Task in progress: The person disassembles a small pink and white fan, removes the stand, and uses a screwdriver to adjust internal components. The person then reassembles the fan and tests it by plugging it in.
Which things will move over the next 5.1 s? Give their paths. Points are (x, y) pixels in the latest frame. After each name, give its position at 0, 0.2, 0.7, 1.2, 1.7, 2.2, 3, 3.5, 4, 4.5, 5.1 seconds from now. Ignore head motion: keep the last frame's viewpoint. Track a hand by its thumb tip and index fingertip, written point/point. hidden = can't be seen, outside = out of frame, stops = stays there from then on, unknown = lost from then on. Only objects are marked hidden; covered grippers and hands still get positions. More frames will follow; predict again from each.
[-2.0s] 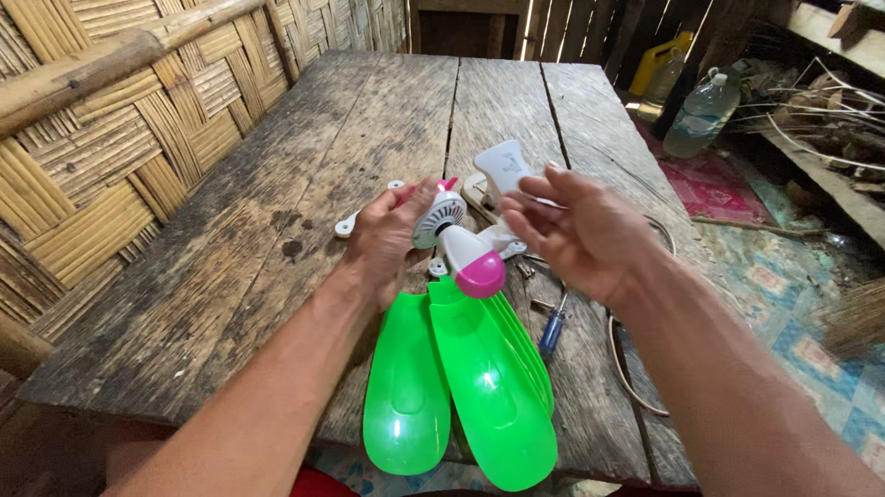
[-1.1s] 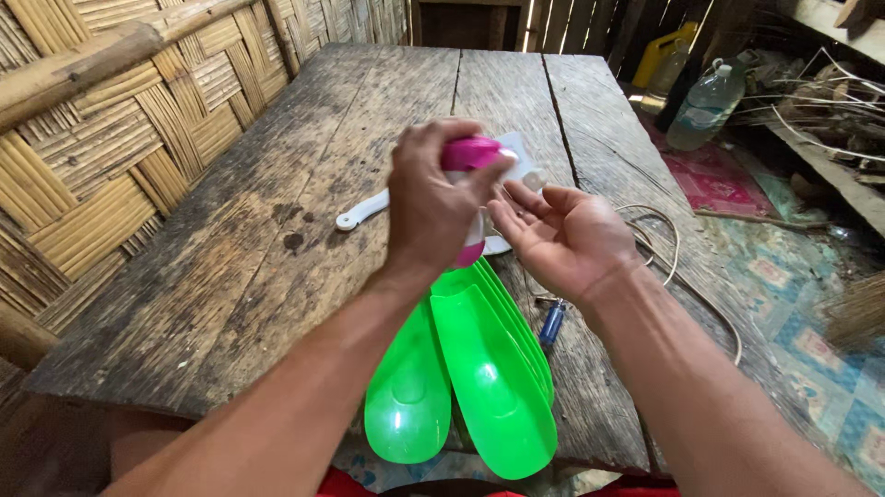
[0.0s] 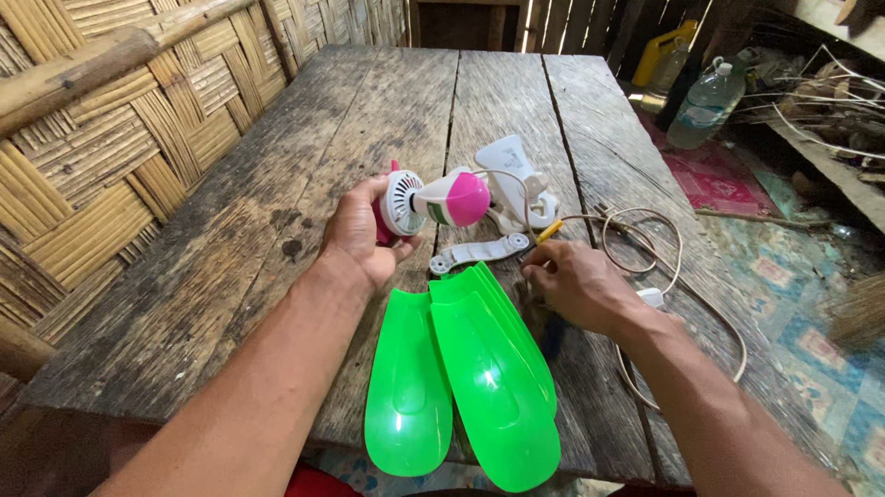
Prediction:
pink and white fan motor head: (427, 202) (432, 204) (451, 207) (464, 203) (462, 196) (464, 186) (456, 169) (443, 174) (436, 177) (412, 193) (416, 198)
left hand: (383, 177)/(399, 177) (387, 184)/(398, 177) (408, 184)/(424, 175) (414, 174)/(427, 175) (419, 162)/(420, 157) (419, 140)/(429, 145) (422, 153)/(437, 169) (404, 153)/(426, 154) (391, 155)/(423, 154) (368, 171)/(411, 172) (371, 178)/(415, 183)
right hand: (532, 272)/(530, 272) (529, 273)/(532, 271) (482, 183)/(471, 202) (493, 183)/(479, 191) (501, 184)/(485, 184) (512, 180)/(486, 187) (506, 184)/(479, 184) (477, 207)/(470, 196) (466, 213)/(458, 209) (476, 234)/(461, 228) (557, 216)/(562, 215)

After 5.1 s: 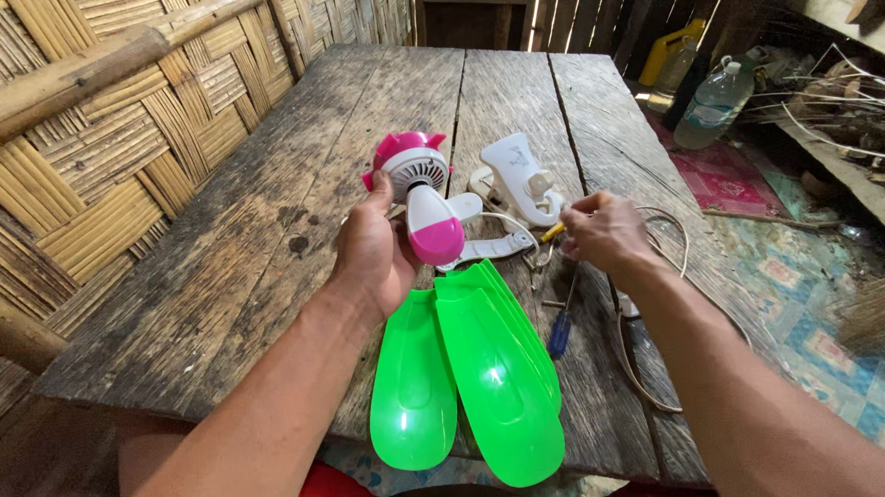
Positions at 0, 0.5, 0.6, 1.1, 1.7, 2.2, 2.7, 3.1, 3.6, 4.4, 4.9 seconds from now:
pink and white fan motor head: (422, 195) (430, 209) (434, 210) (441, 209) (451, 202) (448, 204) (448, 211) (450, 220) stops
small yellow-handled screwdriver: (555, 231) (548, 236) (554, 231) (506, 169) (508, 167) (501, 174) (501, 185) (496, 196) (500, 202) (512, 200) (516, 194)
left hand: (377, 175)/(420, 180) (394, 178)/(435, 187) (398, 184)/(435, 195) (405, 182)/(454, 190) (408, 170)/(458, 182) (410, 170)/(459, 178) (413, 175)/(454, 178) (421, 184)/(455, 187) stops
right hand: (563, 213)/(568, 213) (551, 225)/(565, 225) (563, 214)/(571, 214) (532, 147)/(523, 150) (535, 141)/(531, 152) (521, 154)/(521, 169) (510, 156)/(515, 213) (505, 179)/(507, 208) (508, 180)/(516, 222) (511, 197)/(501, 203) (509, 195)/(501, 183)

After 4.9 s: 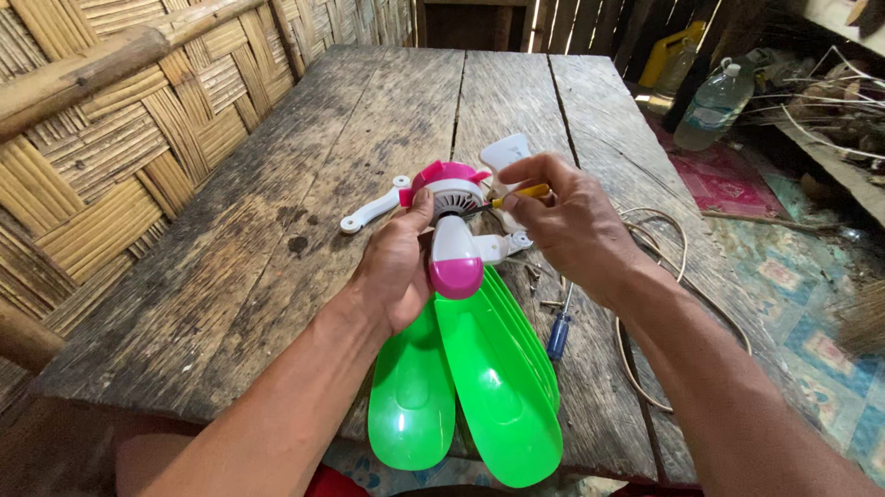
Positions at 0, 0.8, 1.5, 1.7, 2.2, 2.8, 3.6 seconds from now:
pink and white fan motor head: (452, 224) (452, 226) (461, 227) (457, 227) (460, 228) (464, 226) (464, 210)
small yellow-handled screwdriver: (516, 196) (507, 212) (512, 231) (517, 235) (525, 222) (535, 206) (527, 180)
left hand: (422, 191)/(456, 195) (421, 194)/(455, 200) (433, 192)/(469, 201) (431, 191)/(469, 198) (433, 189)/(471, 202) (437, 189)/(469, 197) (427, 169)/(471, 180)
right hand: (509, 197)/(501, 185) (514, 191)/(498, 201) (503, 195)/(490, 221) (503, 212)/(487, 228) (506, 223)/(489, 222) (518, 207)/(504, 201) (535, 163)/(520, 172)

